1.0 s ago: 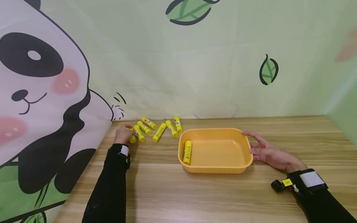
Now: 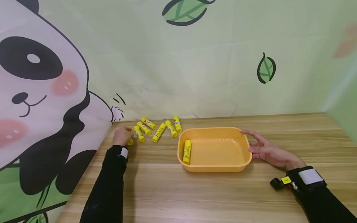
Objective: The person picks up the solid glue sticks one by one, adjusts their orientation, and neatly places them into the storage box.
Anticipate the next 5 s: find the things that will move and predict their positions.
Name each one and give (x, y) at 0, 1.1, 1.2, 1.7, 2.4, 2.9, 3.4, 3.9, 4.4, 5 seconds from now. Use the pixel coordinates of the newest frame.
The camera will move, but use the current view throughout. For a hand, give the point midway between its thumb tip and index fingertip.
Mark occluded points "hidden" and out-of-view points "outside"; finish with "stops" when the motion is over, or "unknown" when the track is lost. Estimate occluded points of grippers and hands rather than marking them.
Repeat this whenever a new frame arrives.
yellow glue stick: (130, 139) (141, 128) (142, 127) (145, 126) (151, 122) (156, 120) (161, 119) (166, 122) (172, 124) (180, 126)
left hand: (134, 130) (142, 120) (143, 119) (146, 119) (151, 115) (157, 114) (161, 113) (167, 114) (173, 116) (180, 119)

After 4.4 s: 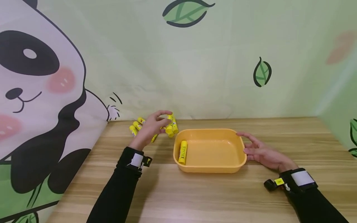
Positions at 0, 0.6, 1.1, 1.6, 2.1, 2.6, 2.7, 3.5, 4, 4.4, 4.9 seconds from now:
yellow glue stick: (170, 125) (177, 127) (184, 133) (190, 142) (190, 145) (191, 144) (190, 145) (191, 149) (191, 152) (190, 155) (189, 157)
left hand: (171, 116) (178, 120) (185, 126) (190, 134) (192, 138) (192, 138) (192, 139) (194, 144) (192, 147) (191, 148) (189, 149)

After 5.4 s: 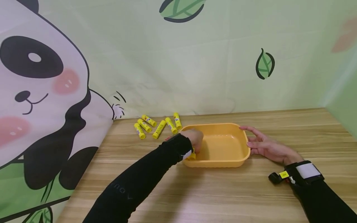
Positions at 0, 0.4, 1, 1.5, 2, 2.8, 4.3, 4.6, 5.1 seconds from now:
left hand: (193, 145) (198, 139) (198, 128) (191, 119) (177, 110) (150, 109) (139, 122) (140, 123) (141, 125)

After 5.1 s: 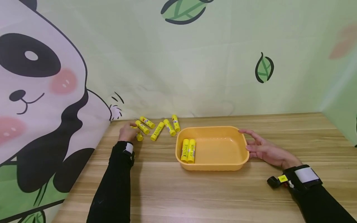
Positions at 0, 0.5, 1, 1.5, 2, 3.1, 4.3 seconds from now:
yellow glue stick: (138, 133) (137, 134) (137, 134) (136, 134) (137, 132) (170, 132) (196, 144)
left hand: (139, 127) (139, 128) (138, 128) (137, 127) (138, 124) (169, 123) (195, 135)

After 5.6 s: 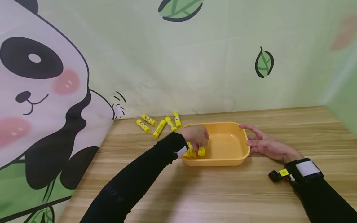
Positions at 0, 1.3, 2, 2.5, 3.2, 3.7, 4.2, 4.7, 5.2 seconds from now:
left hand: (203, 141) (199, 145) (205, 132) (195, 120) (174, 108) (159, 105) (157, 115) (160, 120) (162, 124)

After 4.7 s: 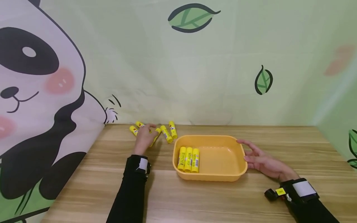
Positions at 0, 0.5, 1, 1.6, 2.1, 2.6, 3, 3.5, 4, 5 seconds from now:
yellow glue stick: (155, 136) (156, 136) (155, 135) (153, 138) (164, 137) (176, 142) (186, 147) (198, 149) (205, 152) (205, 161)
left hand: (156, 127) (158, 131) (157, 133) (156, 130) (168, 131) (180, 136) (189, 142) (200, 144) (206, 147) (205, 155)

